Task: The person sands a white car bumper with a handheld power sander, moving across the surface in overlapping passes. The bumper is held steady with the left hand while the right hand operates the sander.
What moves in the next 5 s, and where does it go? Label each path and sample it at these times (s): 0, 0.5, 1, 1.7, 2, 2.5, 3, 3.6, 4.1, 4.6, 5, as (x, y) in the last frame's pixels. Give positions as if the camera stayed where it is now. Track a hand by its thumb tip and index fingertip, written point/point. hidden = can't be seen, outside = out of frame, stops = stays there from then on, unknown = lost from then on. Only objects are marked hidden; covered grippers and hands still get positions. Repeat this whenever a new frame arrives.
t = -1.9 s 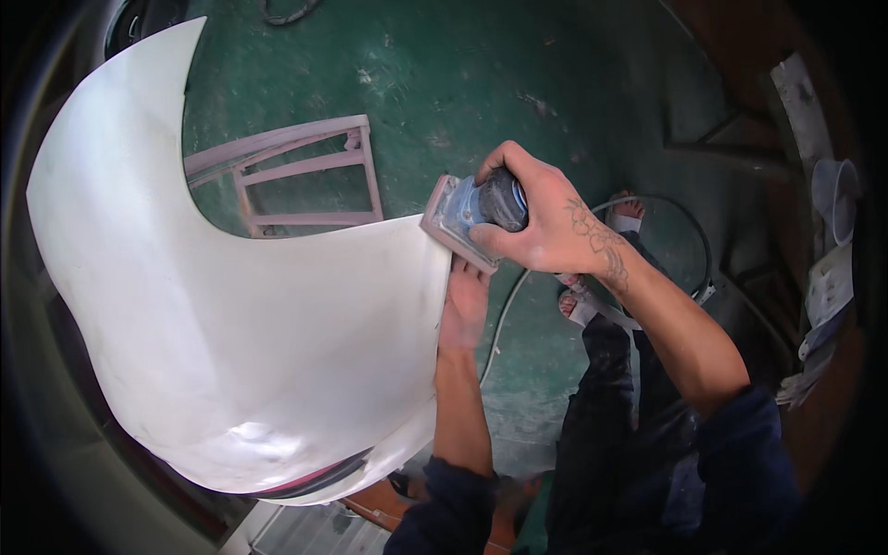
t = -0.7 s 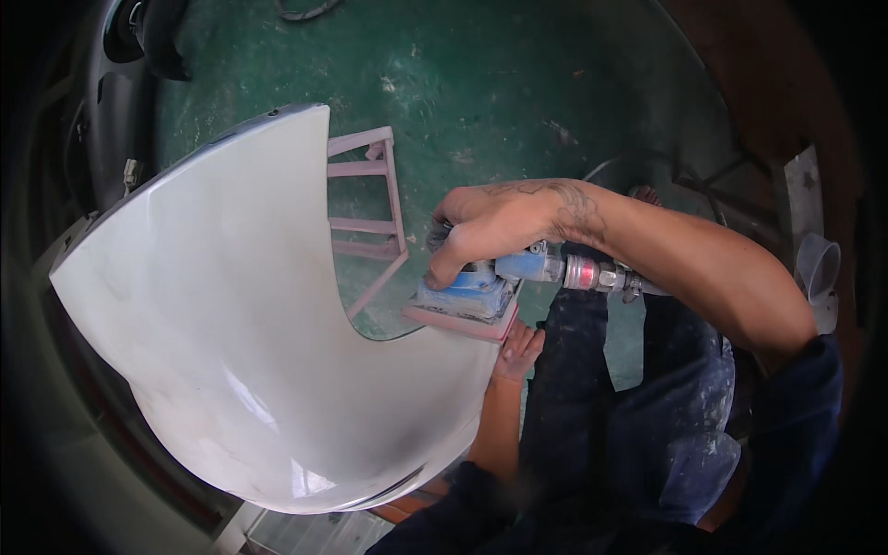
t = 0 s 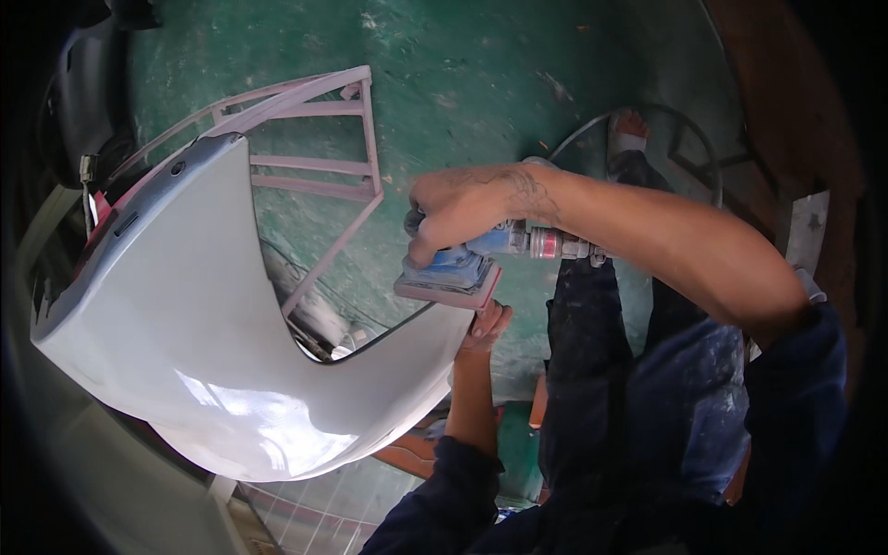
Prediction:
blue pneumatic palm sander with air hose: (450, 264) (515, 233) (409, 318) (401, 221) (358, 279) (338, 117) (294, 273) (214, 403) (196, 376) (99, 334) (84, 274)
left hand: (465, 297)/(473, 313) (465, 298)/(471, 318) (465, 278)/(477, 300) (475, 287)/(489, 304) (472, 281)/(486, 296) (473, 286)/(487, 300) (472, 291)/(491, 290) (478, 333)/(489, 310) (492, 360)/(496, 344) (521, 387)/(521, 389) (352, 435)/(355, 423)
right hand: (423, 263)/(445, 250) (497, 230)/(504, 201) (394, 312)/(414, 272) (409, 140)/(385, 187) (352, 328)/(405, 225) (315, 140)/(408, 37) (326, 346)/(335, 209) (291, 425)/(192, 428) (292, 399)/(192, 403) (137, 354)/(67, 316) (146, 316)/(42, 245)

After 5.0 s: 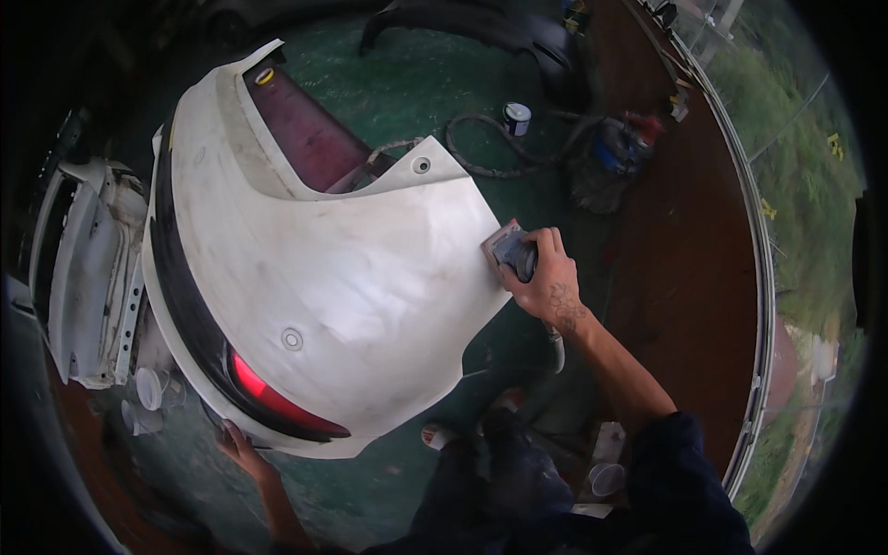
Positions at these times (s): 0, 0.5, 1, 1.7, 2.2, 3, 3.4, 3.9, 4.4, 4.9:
blue pneumatic palm sander with air hose: (512, 251) (491, 210) (422, 218) (363, 200) (367, 189) (358, 293) (292, 208) (413, 283) (419, 299) (395, 243)
left hand: (227, 427)/(220, 425) (230, 402)/(233, 394) (240, 397)/(242, 387) (247, 394)/(246, 389) (250, 394)/(249, 388) (252, 396)/(249, 391) (248, 394)/(248, 389) stops
right hand: (507, 275)/(528, 243) (487, 227)/(511, 197) (424, 236)/(441, 200) (353, 212)/(371, 170) (351, 201)/(377, 159) (351, 305)/(363, 263) (278, 214)/(298, 171) (407, 303)/(426, 265) (414, 315)/(431, 278) (387, 254)/(407, 214)

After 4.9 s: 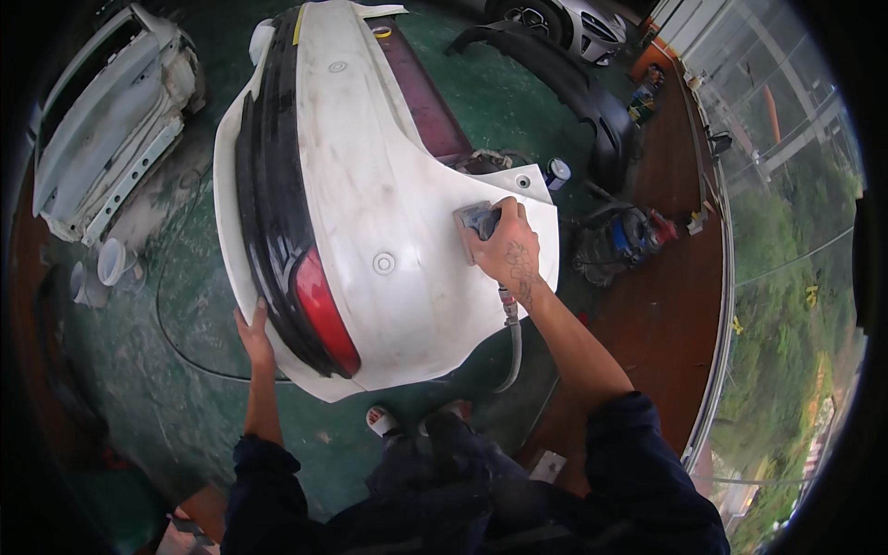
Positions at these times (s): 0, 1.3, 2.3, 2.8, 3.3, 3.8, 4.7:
blue pneumatic palm sander with air hose: (480, 226) (530, 258) (479, 271) (413, 212) (443, 349) (454, 326) (530, 275)
left hand: (257, 300)/(251, 296) (251, 299)/(245, 291) (250, 295)/(242, 284) (251, 295)/(243, 288) (248, 296)/(241, 284) stops
right hand: (471, 231)/(499, 209) (513, 270)/(540, 258) (469, 286)/(494, 267) (405, 239)/(433, 211) (432, 362)/(456, 344) (442, 335)/(469, 321) (516, 285)/(544, 279)

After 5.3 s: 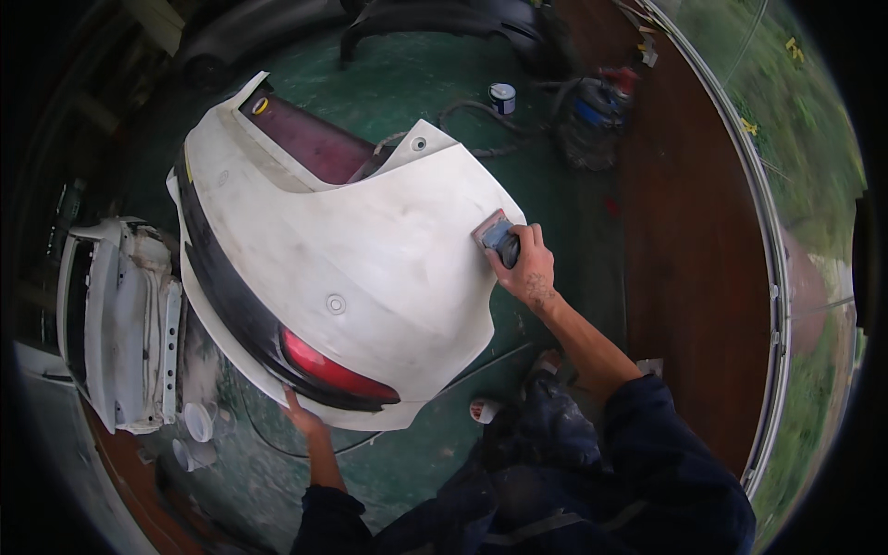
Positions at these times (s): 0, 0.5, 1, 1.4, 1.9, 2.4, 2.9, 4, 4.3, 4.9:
blue pneumatic palm sander with air hose: (499, 239) (423, 242) (363, 265) (349, 285) (391, 331) (286, 276) (330, 331) (343, 299) (395, 329) (417, 330)
left hand: (284, 387)/(282, 378) (287, 387)/(282, 380) (293, 386)/(289, 384) (300, 378)/(299, 380) (307, 371)/(299, 374) stops
right hand: (489, 258)/(509, 236) (425, 265)/(431, 228) (370, 284)/(374, 247) (364, 303)/(353, 268) (405, 351)/(387, 328) (295, 292)/(290, 256) (344, 346)/(334, 314) (360, 315)/(345, 283) (405, 348)/(394, 324) (419, 347)/(417, 325)

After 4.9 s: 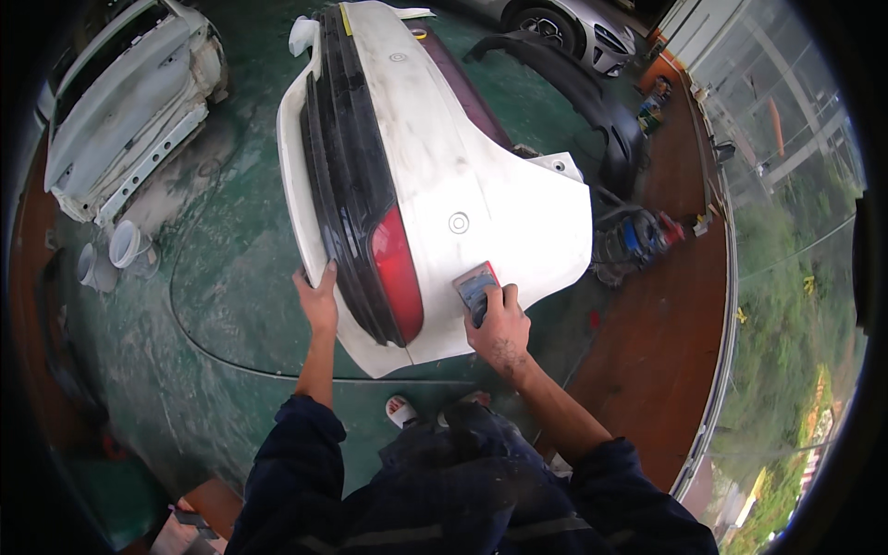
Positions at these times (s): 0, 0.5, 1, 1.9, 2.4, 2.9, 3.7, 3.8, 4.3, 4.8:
blue pneumatic palm sander with air hose: (480, 294) (455, 285) (432, 321) (463, 342) (449, 340) (455, 341) (426, 277) (431, 296) (442, 342) (430, 358)
left hand: (329, 262)/(308, 263) (316, 264)/(298, 263) (285, 260)/(283, 253) (297, 254)/(296, 241) (296, 252)/(298, 240) (298, 254)/(299, 240) (292, 259)/(308, 253) (296, 253)/(309, 247) (305, 249)/(312, 237) (300, 243)/(304, 232)
right hand: (468, 309)/(486, 290) (446, 308)/(459, 282) (417, 344)/(439, 324) (446, 337)/(474, 345) (422, 344)/(455, 343) (429, 341)/(462, 344) (399, 285)/(432, 280) (402, 305)/(436, 306) (433, 340)/(452, 355) (422, 353)/(439, 368)

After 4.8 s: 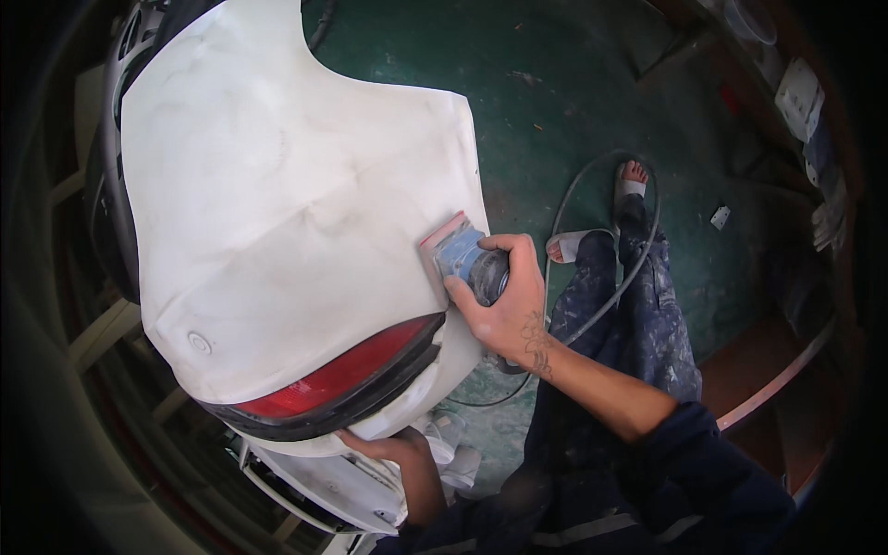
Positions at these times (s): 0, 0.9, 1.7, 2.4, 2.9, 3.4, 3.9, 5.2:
blue pneumatic palm sander with air hose: (469, 262) (470, 240) (270, 302) (239, 292) (302, 204) (226, 270) (439, 160) (406, 135)
left hand: (333, 432)/(337, 397) (333, 432)/(337, 397) (335, 431)/(341, 394) (352, 430)/(346, 409) (346, 439)/(344, 407) (340, 434)/(340, 402) (338, 437)/(338, 400) (351, 447)/(349, 417)
right hand: (458, 280)/(492, 241) (460, 256)/(493, 221) (301, 347)/(276, 293) (264, 314)/(256, 287) (322, 240)/(302, 187) (242, 325)/(218, 306) (431, 181)/(441, 140) (396, 150)/(409, 110)

